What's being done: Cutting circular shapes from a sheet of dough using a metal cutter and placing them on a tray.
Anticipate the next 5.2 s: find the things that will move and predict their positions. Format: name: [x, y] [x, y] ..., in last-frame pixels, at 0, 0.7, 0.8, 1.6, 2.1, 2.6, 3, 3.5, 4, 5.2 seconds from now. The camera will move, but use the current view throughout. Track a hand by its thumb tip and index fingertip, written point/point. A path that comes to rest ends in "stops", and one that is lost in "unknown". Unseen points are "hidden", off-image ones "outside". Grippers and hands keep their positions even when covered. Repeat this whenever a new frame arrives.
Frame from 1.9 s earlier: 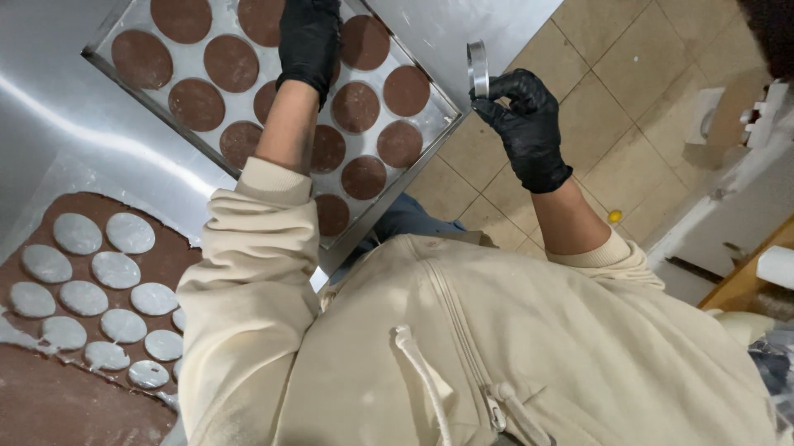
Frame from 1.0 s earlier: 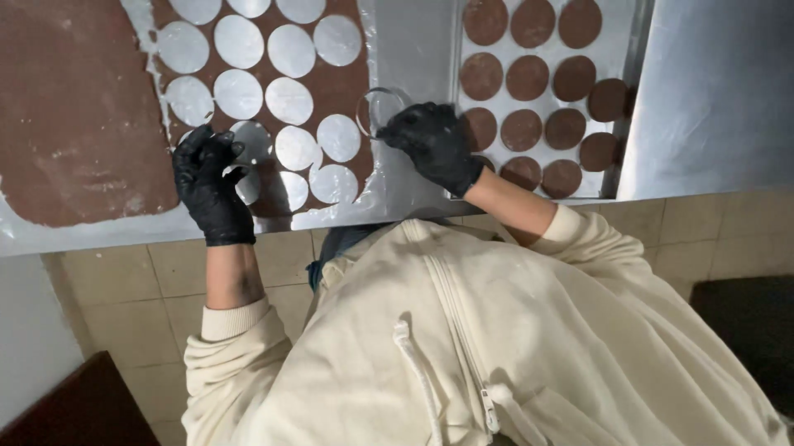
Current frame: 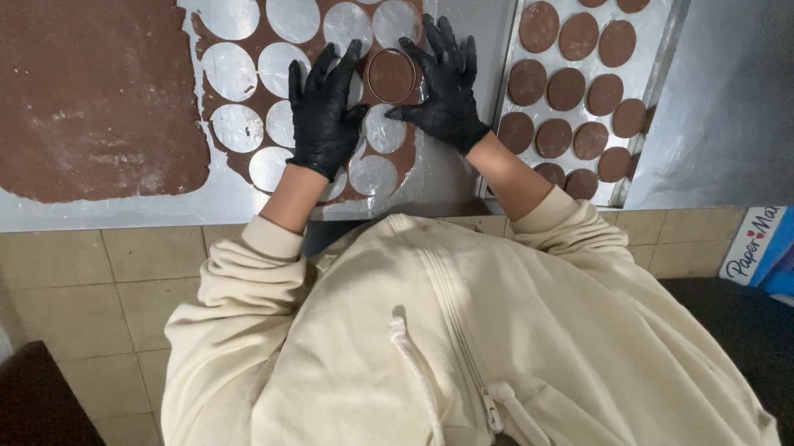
metal ring cutter: [391, 76] [391, 76] [392, 75] hidden hidden [395, 81] [391, 79] [391, 93] [379, 120] [377, 103]
brown dough disc: hidden hidden hidden hidden hidden [394, 80] [388, 79] [393, 93] [379, 122] [381, 104]
left hand: [365, 110]/[358, 50] [368, 103]/[359, 43] [357, 97]/[350, 43] [237, 112]/[224, 82] [257, 113]/[247, 83] [301, 130]/[297, 105] [318, 135]/[316, 107] [337, 111]/[343, 84] [352, 107]/[369, 75] [364, 109]/[372, 77]
right hand: [389, 116]/[406, 43] [392, 110]/[408, 41] [388, 105]/[406, 35] [338, 60]/outside [339, 66]/outside [379, 111]/[393, 28] [383, 116]/[380, 36] [382, 125]/[384, 48] [368, 160]/[374, 98] [387, 140]/[401, 120]

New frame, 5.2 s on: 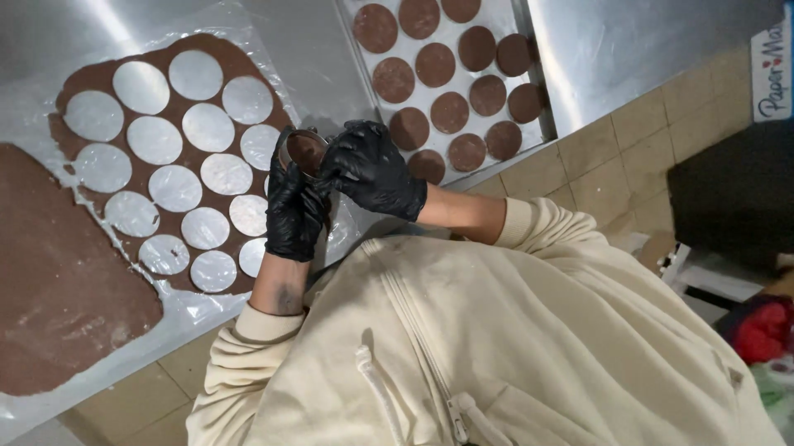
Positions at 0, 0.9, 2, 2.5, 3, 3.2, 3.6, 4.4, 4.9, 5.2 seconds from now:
metal ring cutter: [303, 152] [413, 104] [502, 124] [492, 123] [488, 121] [466, 116] [372, 207] [296, 247] [289, 252] [291, 254]
brown dough disc: [306, 152] [352, 139] hidden hidden hidden hidden hidden hidden hidden hidden
left hand: [293, 164]/[291, 130] [331, 123]/[347, 107] [391, 29]/[388, 22] unknown
right hand: [327, 180]/[329, 158] [423, 140]/[428, 133] [504, 149]/[515, 145] [495, 148]/[507, 144] [490, 146]/[499, 141] [473, 141]/[483, 133] [401, 212]/[393, 211] [308, 262]/[281, 236] [312, 264]/[274, 231] [309, 264]/[276, 238]

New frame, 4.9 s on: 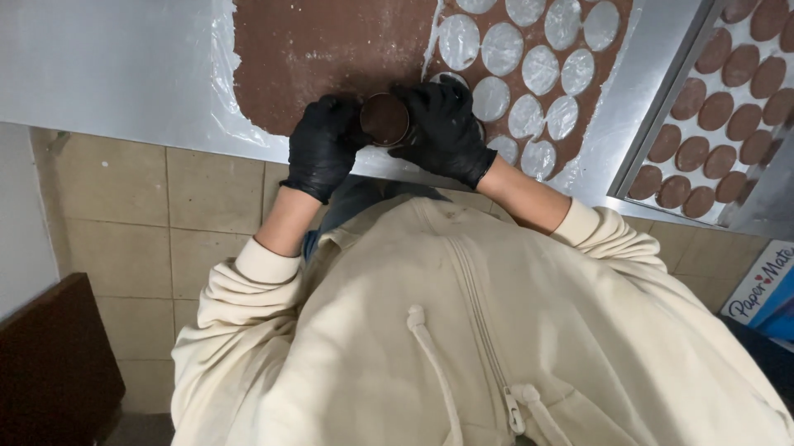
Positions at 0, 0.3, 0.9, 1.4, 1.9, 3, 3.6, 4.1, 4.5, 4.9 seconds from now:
metal ring cutter: [385, 120] [385, 123] hidden hidden [412, 129] [441, 125] [447, 126] [441, 131] stops
left hand: [360, 133]/[359, 108] [365, 136]/[359, 112] [271, 99]/[272, 82] [260, 111]/[262, 95] [313, 123]/[313, 107] [347, 75]/[336, 56] [358, 80]/[352, 55] [340, 184]/[343, 180] [365, 171]/[369, 162] [374, 168]/[378, 158]
right hand: [393, 147]/[396, 88] [392, 144]/[395, 95] [335, 128]/[335, 55] [352, 137]/[353, 65] [398, 129]/[395, 77] [432, 154]/[446, 107] [436, 145]/[445, 108] [430, 166]/[441, 109] [427, 151]/[432, 97] [425, 151]/[429, 96]

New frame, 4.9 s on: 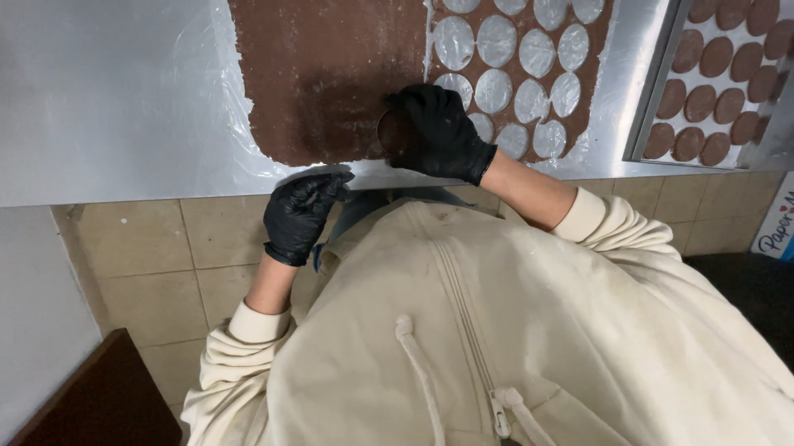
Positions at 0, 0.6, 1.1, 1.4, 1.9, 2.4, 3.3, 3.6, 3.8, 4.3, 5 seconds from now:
metal ring cutter: [399, 133] [395, 131] [386, 134] [374, 125] [368, 116] [385, 125] [394, 126] [400, 130] [393, 128] stops
brown dough disc: [398, 133] [393, 131] [386, 136] [374, 126] [381, 125] [388, 124] [399, 126] [398, 125] [397, 125] [395, 124] [389, 128]
left hand: [338, 182]/[342, 171] [342, 159]/[344, 142] [391, 147]/[379, 105] [343, 119]/[373, 96] [349, 130]/[359, 99] [392, 144]/[382, 98] [405, 146]/[398, 99] [406, 144]/[399, 100] [405, 144]/[398, 100] [403, 142]/[391, 97] [417, 154]/[401, 101]
right hand: [391, 155]/[384, 102] [388, 142]/[378, 105] [383, 161]/[378, 102] [380, 160]/[378, 117] [375, 165]/[359, 139] [377, 164]/[389, 140] [399, 165]/[405, 140] [398, 170]/[411, 120] [396, 164]/[405, 123] [394, 168]/[402, 138] [402, 165]/[410, 144]

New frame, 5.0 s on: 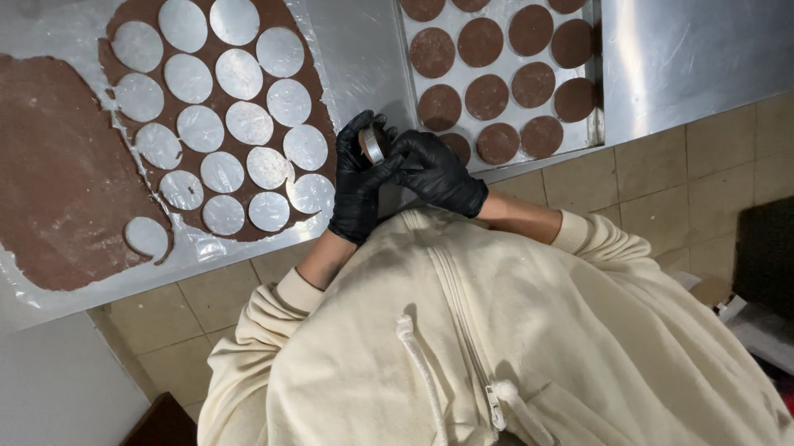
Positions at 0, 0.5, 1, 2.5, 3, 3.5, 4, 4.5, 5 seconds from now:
metal ring cutter: [372, 145] [375, 146] [475, 92] [535, 85] [463, 115] [415, 125] [413, 124] [422, 125] [429, 116]
brown dough disc: [367, 146] [363, 149] [382, 116] hidden hidden hidden hidden hidden hidden
left hand: [398, 163]/[369, 118] [392, 159]/[366, 115] [378, 114]/[392, 101] outside [359, 171]/[367, 158] [309, 218]/[312, 200] [332, 190]/[326, 170] [323, 186]/[317, 168] [321, 185]/[316, 168]
right hand: [394, 175]/[394, 154] [393, 174]/[395, 152] [466, 133]/[480, 118] [518, 119]/[534, 107] [478, 147]/[475, 136] [432, 150]/[429, 141] [434, 142]/[427, 141] [463, 109]/[451, 91] [459, 107]/[449, 83]

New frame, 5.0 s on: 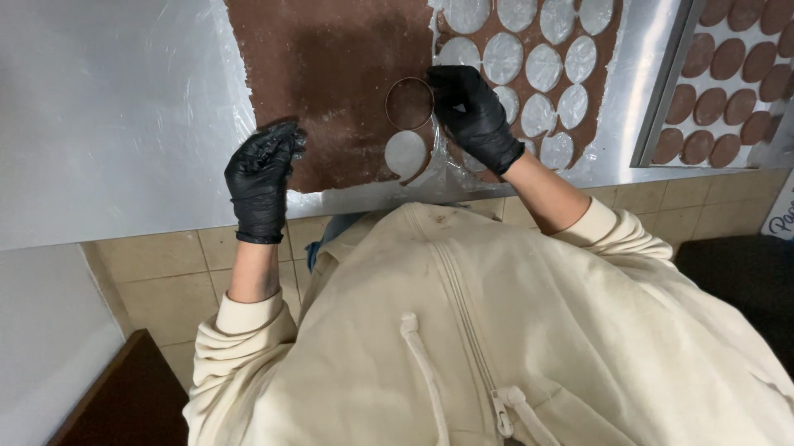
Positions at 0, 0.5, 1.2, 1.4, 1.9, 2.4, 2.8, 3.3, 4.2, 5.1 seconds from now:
metal ring cutter: [409, 103] [409, 103] hidden hidden hidden [415, 95] [405, 91] [400, 102] [370, 103] [367, 79]
brown dough disc: hidden hidden hidden hidden hidden [413, 95] [406, 92] [404, 103] [372, 107] hidden
left hand: [289, 143]/[286, 123] [286, 141]/[284, 123] [288, 150]/[285, 130] [291, 149]/[288, 129] [300, 145]/[299, 127] [297, 140]/[297, 124] [309, 137]/[315, 120] [337, 124]/[341, 107] [356, 89]/[368, 57] [396, 90]/[376, 35]
right hand: [438, 101]/[435, 75] [430, 86]/[420, 59] [369, 92]/[375, 20] [370, 98]/[380, 21] [393, 108]/[401, 28] [407, 127]/[414, 60] [403, 120]/[402, 58] [401, 104]/[402, 80] [378, 139]/[371, 92] [385, 120]/[369, 90]

